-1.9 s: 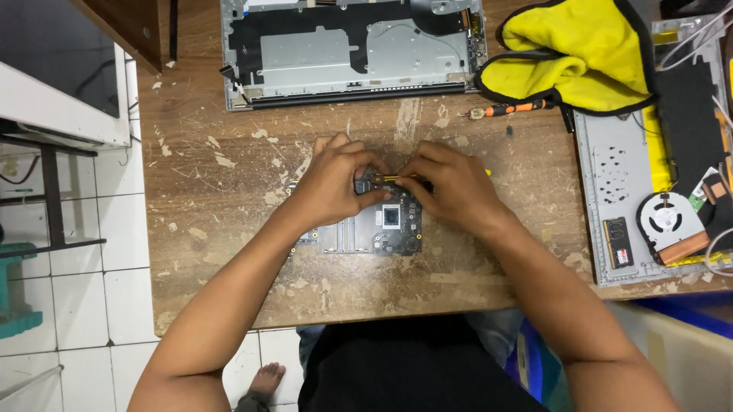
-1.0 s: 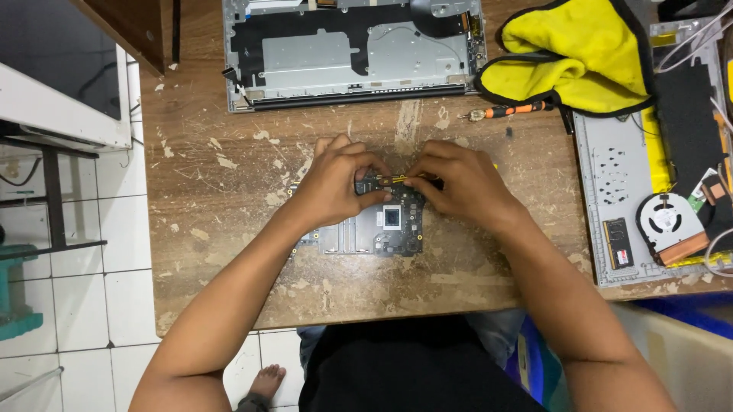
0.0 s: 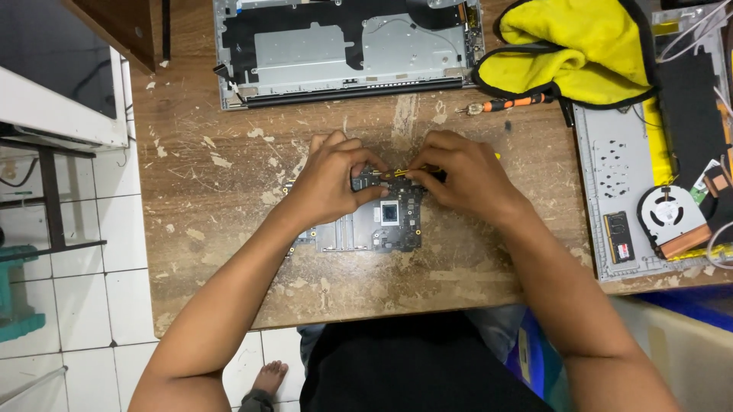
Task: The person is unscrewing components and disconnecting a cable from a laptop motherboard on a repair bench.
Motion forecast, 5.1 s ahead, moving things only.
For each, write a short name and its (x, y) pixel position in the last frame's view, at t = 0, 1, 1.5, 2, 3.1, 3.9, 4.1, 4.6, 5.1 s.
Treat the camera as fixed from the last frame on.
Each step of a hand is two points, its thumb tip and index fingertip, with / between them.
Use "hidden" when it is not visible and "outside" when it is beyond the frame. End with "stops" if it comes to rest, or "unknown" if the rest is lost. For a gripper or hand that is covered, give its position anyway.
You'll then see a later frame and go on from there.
right hand: (412, 175)/(416, 172) (414, 171)/(420, 172) (411, 178)/(415, 175) (406, 172)/(415, 174) (395, 173)/(401, 176) (397, 173)/(405, 176) (402, 177)/(408, 175) (399, 173)/(407, 178) (406, 176)/(412, 174)

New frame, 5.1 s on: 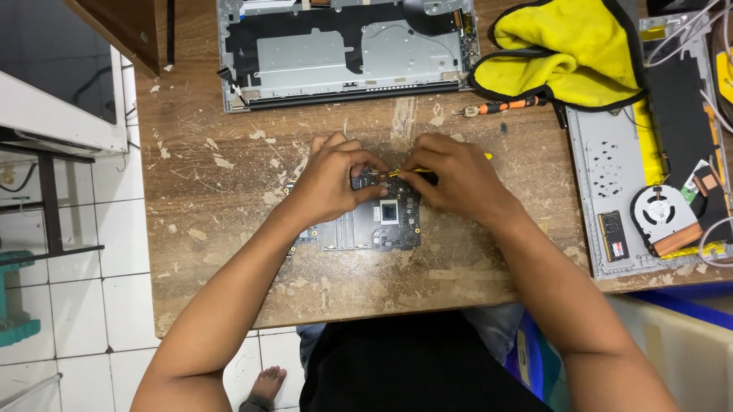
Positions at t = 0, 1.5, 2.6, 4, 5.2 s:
thin yellow-handled tool: (434, 166) (448, 158) (445, 163) (434, 161) (436, 159)
right hand: (405, 176)/(411, 174) (415, 171)/(424, 169) (414, 173)/(422, 169) (399, 171)/(409, 175) (404, 157)/(410, 160)

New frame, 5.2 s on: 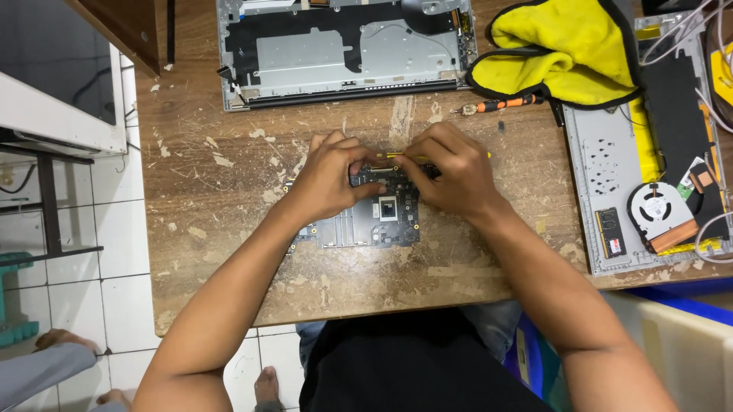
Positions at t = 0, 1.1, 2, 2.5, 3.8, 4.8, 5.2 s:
thin yellow-handled tool: (433, 156) (440, 150) (445, 147) (445, 152) (415, 168) (422, 165) (426, 164)
right hand: (401, 154)/(407, 157) (413, 144)/(418, 146) (415, 147)/(420, 144) (413, 168)/(417, 165) (386, 173)/(394, 175) (389, 169)/(397, 172) (393, 171)/(401, 170)

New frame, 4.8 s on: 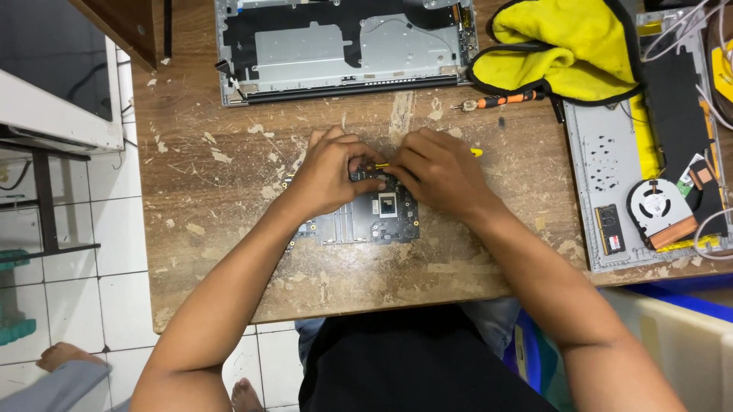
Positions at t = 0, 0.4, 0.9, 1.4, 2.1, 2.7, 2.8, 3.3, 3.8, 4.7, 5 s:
thin yellow-handled tool: (423, 160) (427, 159) (431, 157) (438, 156) (444, 151) (448, 144) (449, 146) (447, 137) (443, 139) (453, 161) (449, 163)
left hand: (381, 191)/(376, 167) (382, 192)/(377, 168) (383, 191)/(376, 168) (382, 191)/(378, 169) (382, 191)/(377, 167) (382, 192)/(377, 170) (383, 192)/(377, 170) (381, 190)/(376, 167) (382, 189)/(379, 170) (368, 168)/(364, 169) (366, 168)/(362, 168)
right hand: (390, 165)/(398, 167) (393, 166)/(402, 166) (396, 165)/(403, 165) (405, 166)/(411, 164) (408, 164)/(417, 164) (412, 154)/(414, 154) (413, 152)/(412, 154) (418, 155)/(417, 158) (416, 159)/(415, 161) (416, 184)/(411, 167) (413, 183)/(409, 167)

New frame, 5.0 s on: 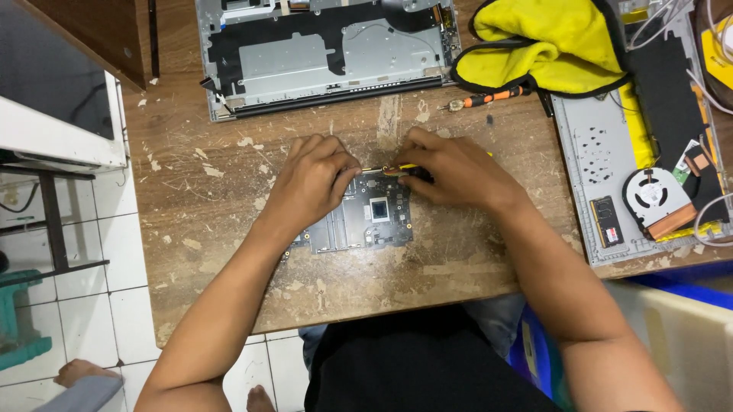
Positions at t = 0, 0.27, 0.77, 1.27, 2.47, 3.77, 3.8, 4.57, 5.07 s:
dark laptop motherboard: (349, 212) (349, 211) (350, 212) (355, 226) stops
thin yellow-handled tool: (438, 164) (436, 162) (438, 160) (442, 164) (426, 149) (418, 168) (418, 168) (413, 161) (405, 169)
left hand: (356, 174)/(352, 174) (344, 184)/(342, 177) (354, 183)/(354, 176) (367, 196)/(360, 191) (361, 189)/(354, 194) (355, 184)/(354, 188) (353, 183)/(354, 186) (350, 177)/(354, 178) (346, 177)/(358, 170)
right hand: (403, 186)/(398, 170) (402, 187)/(400, 168) (405, 191)/(405, 163) (399, 196)/(417, 197) (381, 199)/(398, 190) (385, 179)/(387, 178) (383, 180)/(384, 180) (380, 177)/(376, 178) (373, 182)/(366, 183)

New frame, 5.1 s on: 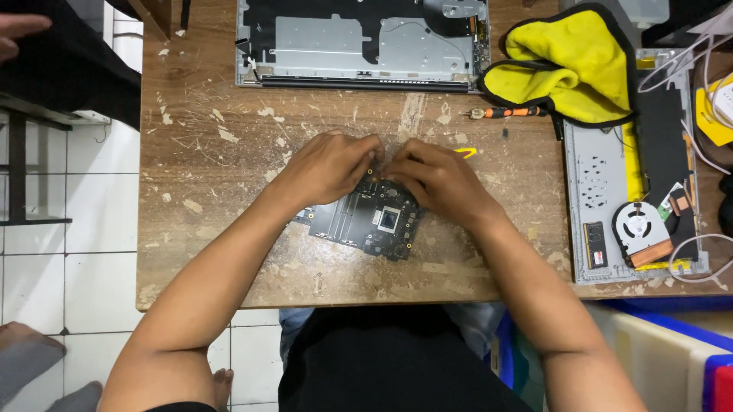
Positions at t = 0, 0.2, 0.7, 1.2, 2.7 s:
dark laptop motherboard: (364, 212) (364, 211) (364, 212) (368, 202) (374, 196)
thin yellow-handled tool: (425, 164) (434, 154) (430, 161) (437, 156) (444, 159)
left hand: (364, 163)/(376, 159) (365, 161)/(376, 158) (364, 161)/(376, 159) (368, 162)/(376, 154) (198, 5)/outside
right hand: (391, 172)/(384, 172) (398, 160)/(395, 158) (393, 169)/(393, 166) (400, 170)/(399, 165) (403, 169)/(405, 162)

